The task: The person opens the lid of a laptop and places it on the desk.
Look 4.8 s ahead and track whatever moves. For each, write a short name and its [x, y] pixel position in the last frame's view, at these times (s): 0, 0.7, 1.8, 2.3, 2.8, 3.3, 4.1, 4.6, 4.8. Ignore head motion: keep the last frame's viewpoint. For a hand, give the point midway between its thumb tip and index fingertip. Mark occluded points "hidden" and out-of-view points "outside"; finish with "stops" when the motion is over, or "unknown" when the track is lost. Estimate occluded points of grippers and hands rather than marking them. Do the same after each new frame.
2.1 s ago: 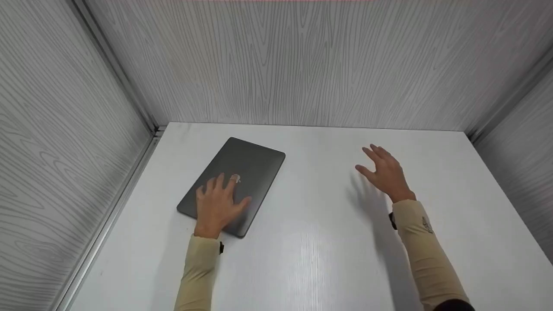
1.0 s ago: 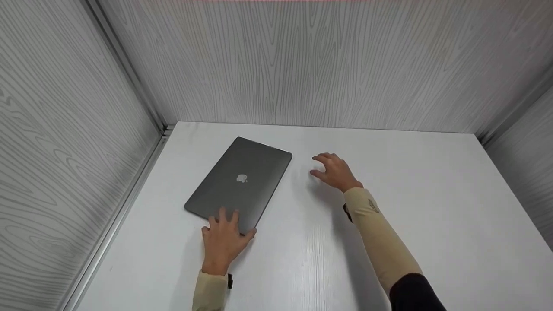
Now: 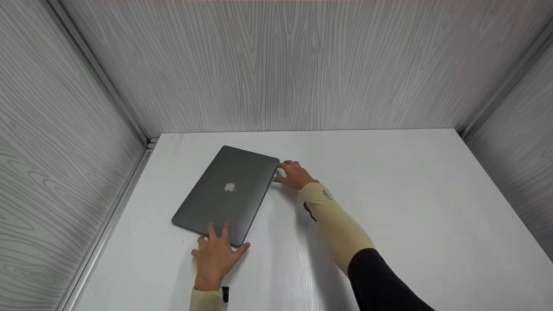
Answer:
gray Apple laptop: [228, 191] [229, 190] [240, 188] [248, 185] [253, 183] [257, 182] [266, 180] stops
left hand: [235, 229] [235, 229] [235, 227] [237, 225] [239, 222] [241, 218] stops
right hand: [273, 169] [264, 165] [274, 168] [285, 171] [291, 172] [296, 173] [306, 175] stops

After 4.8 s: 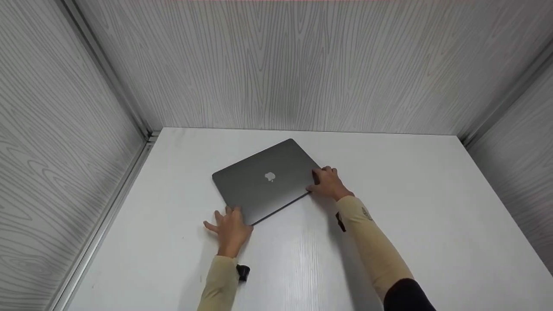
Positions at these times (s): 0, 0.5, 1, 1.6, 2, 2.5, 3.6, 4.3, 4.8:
gray Apple laptop: [270, 180] [274, 180] [282, 181] [291, 182] [299, 184] [309, 187] [312, 190] stops
left hand: [242, 214] [244, 213] [247, 210] [250, 207] [256, 205] [264, 204] [265, 208] [259, 212] unknown
right hand: [308, 174] [312, 178] [320, 182] [327, 189] [334, 194] [344, 202] [345, 208] [332, 207] [316, 208]

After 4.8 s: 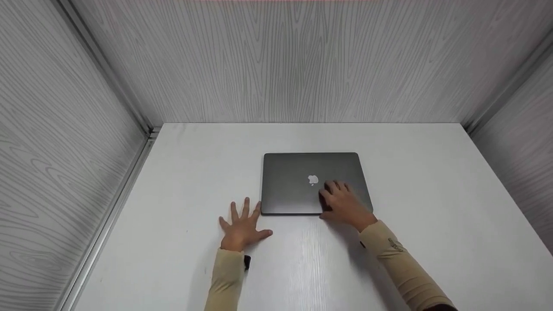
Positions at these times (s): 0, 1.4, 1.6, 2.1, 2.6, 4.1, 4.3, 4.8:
right hand: [317, 200] [316, 200] [316, 200] [321, 200] [344, 199] [374, 151] [374, 149] [373, 144]

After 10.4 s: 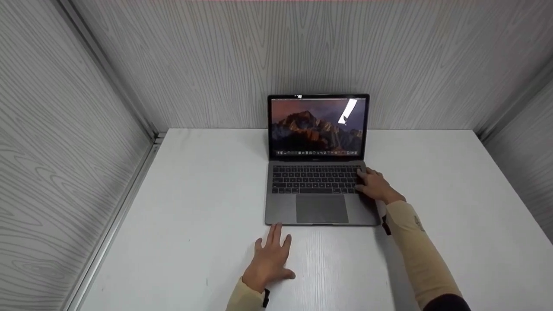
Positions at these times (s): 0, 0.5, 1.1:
right hand: [353, 172] [354, 192] [359, 209]

